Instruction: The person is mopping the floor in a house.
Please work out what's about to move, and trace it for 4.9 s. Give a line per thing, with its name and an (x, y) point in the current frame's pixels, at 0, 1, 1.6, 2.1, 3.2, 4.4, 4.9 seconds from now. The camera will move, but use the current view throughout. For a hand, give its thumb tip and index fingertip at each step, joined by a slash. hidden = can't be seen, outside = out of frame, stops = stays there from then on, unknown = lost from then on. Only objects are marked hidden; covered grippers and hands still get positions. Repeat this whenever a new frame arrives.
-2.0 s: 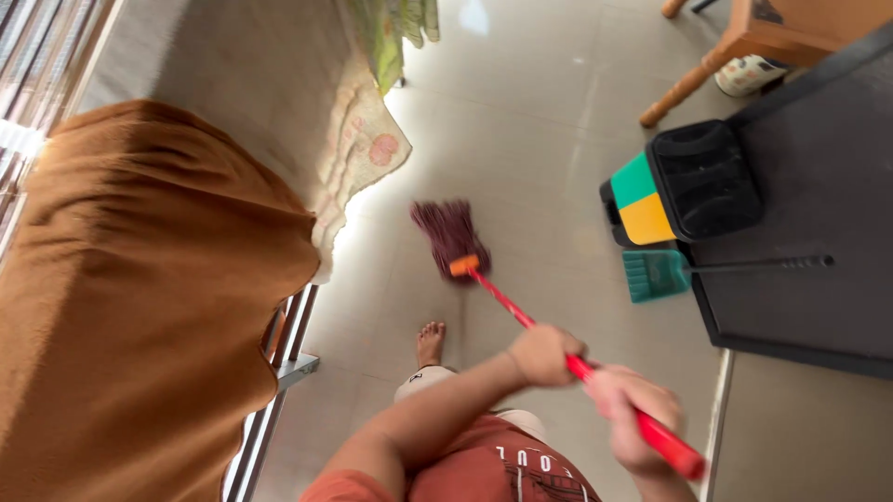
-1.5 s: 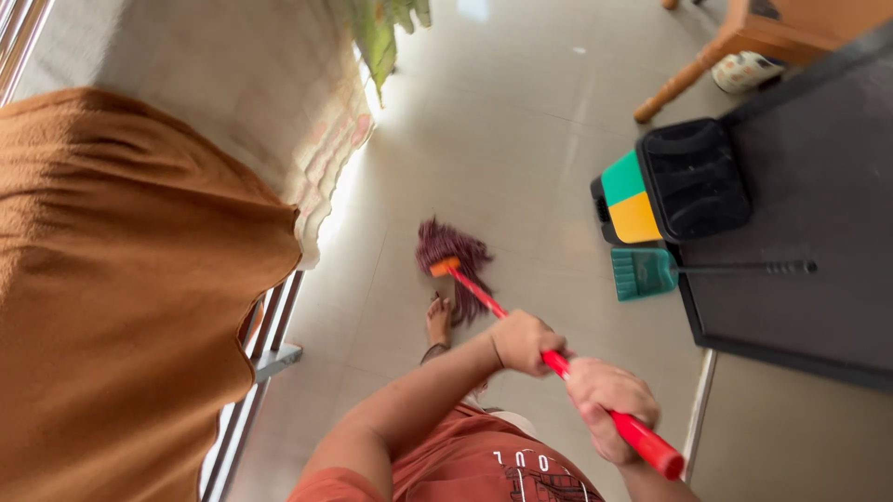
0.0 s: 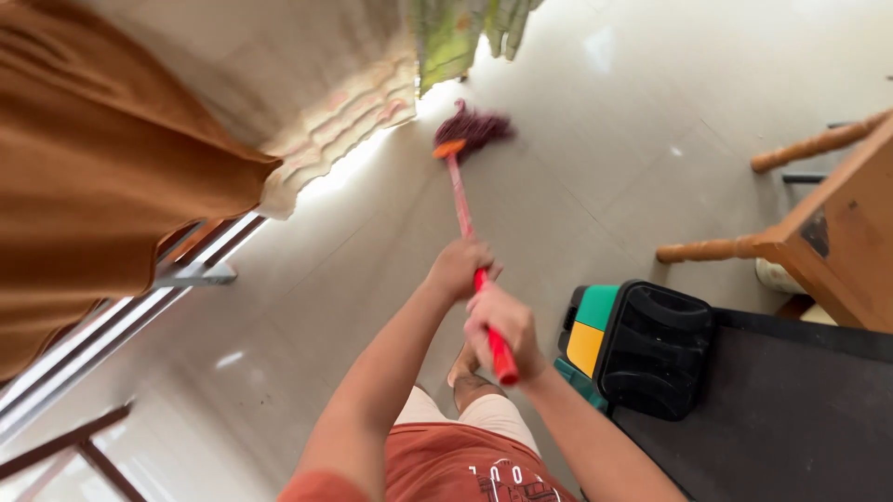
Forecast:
red-handled string mop: (462, 209) (350, 371) (356, 373) outside (473, 408) outside (366, 471)
left hand: (499, 270)/(482, 271) (467, 378)/(452, 377) (419, 399)/(405, 401) (380, 500)/outside (515, 432)/(503, 434) (300, 498)/(278, 497) (459, 476)/(436, 487)
right hand: (471, 320)/(477, 324) (440, 480)/(435, 485) outside outside outside outside outside

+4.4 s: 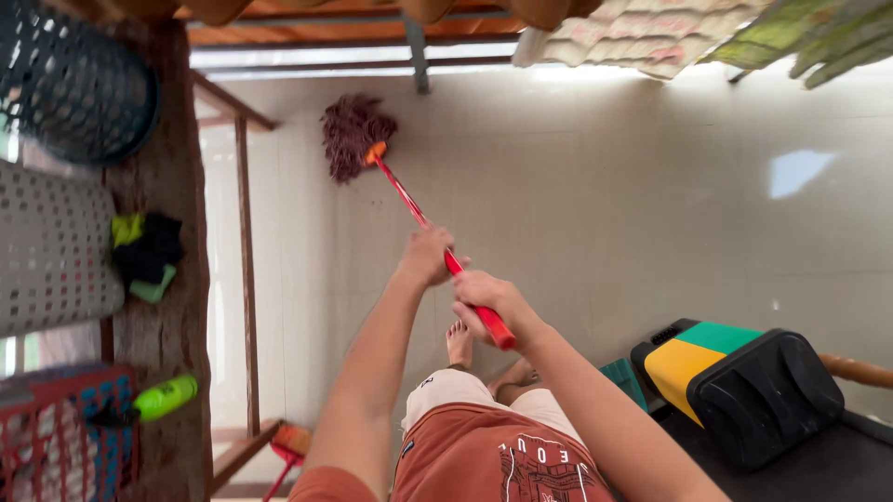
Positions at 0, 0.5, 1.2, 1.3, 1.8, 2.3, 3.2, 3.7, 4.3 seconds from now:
red-handled string mop: (409, 202) (644, 247) (821, 201) (846, 239) (874, 184) outside outside (860, 187) (785, 202)
left hand: (461, 262)/(446, 248) (659, 326)/(631, 321) (759, 298)/(735, 281) (792, 325)/(759, 305) (769, 261)/(771, 260) (777, 249)/(783, 245) (811, 287)/(828, 287) (767, 279)/(773, 263) (760, 272)/(761, 258)
right hand: (456, 309)/(462, 307) (699, 367)/(700, 372) (811, 279)/(836, 293) (839, 301)/(865, 319) (849, 225)/(871, 228) outside (887, 246)/(879, 251) outside outside/(884, 268)

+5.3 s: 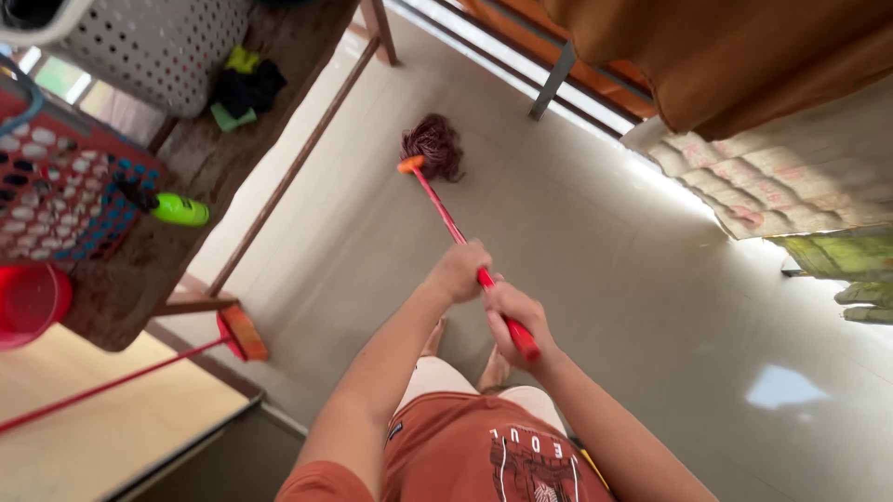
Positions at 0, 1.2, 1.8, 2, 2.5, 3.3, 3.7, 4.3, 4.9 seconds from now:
red-handled string mop: (445, 216) (462, 151) (484, 128) (454, 61) (523, 116) (357, 146) (468, 154) (429, 109) (411, 92)
left hand: (497, 278)/(479, 276) (529, 225)/(504, 221) (550, 205)/(554, 196) (495, 130)/(494, 125) (602, 195)/(585, 199) (433, 185)/(426, 190) (556, 182)/(540, 199) (505, 154)/(488, 165) (468, 177)/(455, 169)
right hand: (494, 316)/(495, 319) (510, 237)/(519, 232) (561, 183)/(571, 189) (481, 113)/(488, 111) (615, 193)/(618, 190) (450, 184)/(455, 180) (577, 192)/(581, 191) (497, 163)/(510, 153) (464, 171)/(475, 160)

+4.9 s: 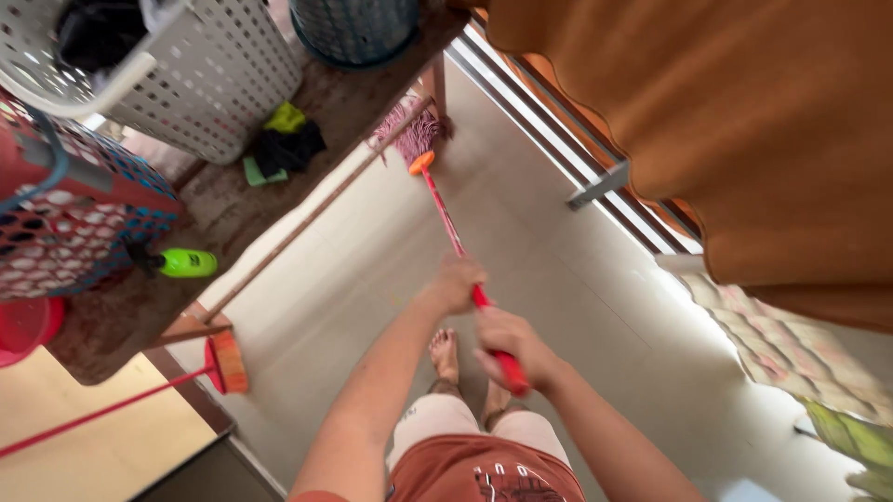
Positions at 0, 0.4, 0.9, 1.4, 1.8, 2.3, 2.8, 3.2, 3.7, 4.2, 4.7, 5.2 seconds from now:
red-handled string mop: (446, 220) (543, 370) (482, 238) (433, 206) (388, 316) (370, 233) (261, 300) (124, 346) (77, 358) (59, 360) (148, 382) outside
green spray bottle with black nozzle: (180, 262) (180, 262) (180, 262) (180, 262) (180, 262) (180, 262) (180, 262) (180, 262) (180, 262) (160, 251) (285, 385) outside
left hand: (487, 302)/(476, 289) (633, 450)/(595, 443) (524, 314)/(524, 309) (444, 283)/(437, 269) (433, 411)/(411, 397) (407, 294)/(395, 287) (297, 334)/(288, 330) (175, 360)/(170, 363) (85, 365)/(82, 371) (58, 382)/(44, 387) (149, 433)/(137, 439) outside
right hand: (481, 355)/(496, 351) outside (506, 347)/(526, 351) (387, 326)/(399, 324) (363, 488)/(381, 495) (335, 333)/(332, 337) (138, 393)/(162, 400) outside/(7, 423) (163, 288)/(181, 236) (143, 254)/(158, 239) (281, 346)/(295, 342) (369, 493)/(380, 476)

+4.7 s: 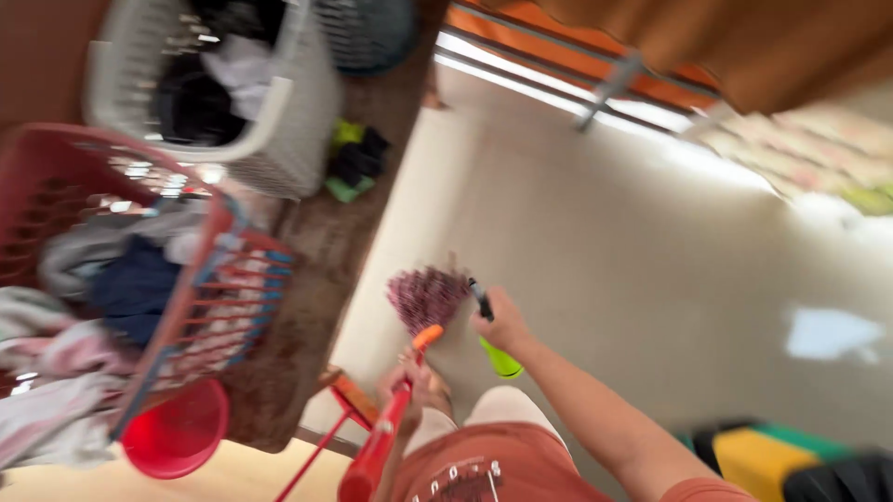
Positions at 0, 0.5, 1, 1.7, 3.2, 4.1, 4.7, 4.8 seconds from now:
red-handled string mop: (409, 374) (573, 419) (568, 430) (584, 432) outside outside outside outside
green spray bottle with black nozzle: (495, 344) (647, 425) (669, 468) (671, 488) outside (537, 477) (324, 397) (309, 389)
left hand: (439, 412)/(428, 424) (587, 430)/(566, 447) (583, 430)/(568, 444) (596, 430)/(580, 442) outside outside outside outside
right hand: (476, 313)/(486, 303) (628, 385)/(627, 369) (664, 420)/(674, 405) (659, 452)/(660, 430) outside (524, 492)/(539, 479) (326, 408)/(317, 393) (312, 400)/(305, 386)

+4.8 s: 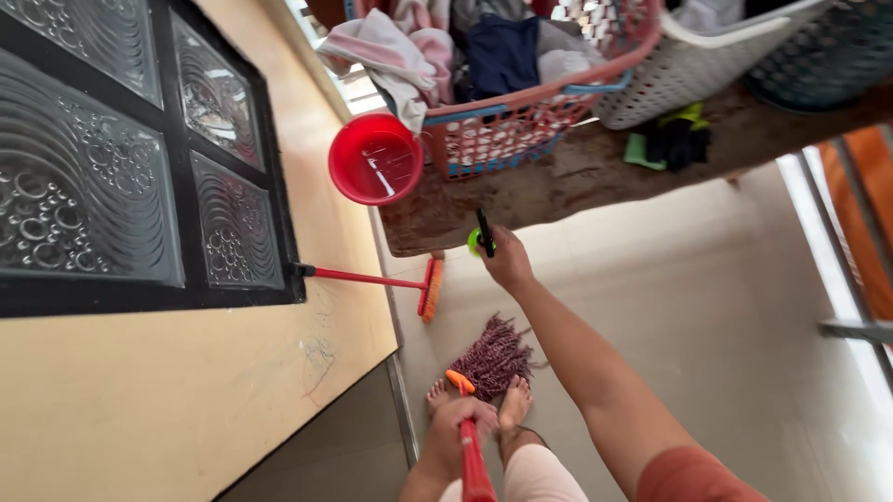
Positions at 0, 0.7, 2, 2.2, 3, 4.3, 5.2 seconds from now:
red-handled string mop: (465, 406) (468, 397) (759, 452) (787, 391) (812, 378) (856, 480) (868, 378)
green spray bottle with black nozzle: (480, 238) (465, 226) (465, 226) (465, 226) (465, 226) (465, 226) hidden
left hand: (492, 419)/(488, 422) (496, 394)/(480, 405) outside (688, 448)/(712, 442) (795, 472)/(770, 458) outside (726, 413)/(731, 414)
right hand: (476, 247)/(483, 234) (473, 254)/(480, 250) outside outside outside outside (825, 471)/(848, 492)

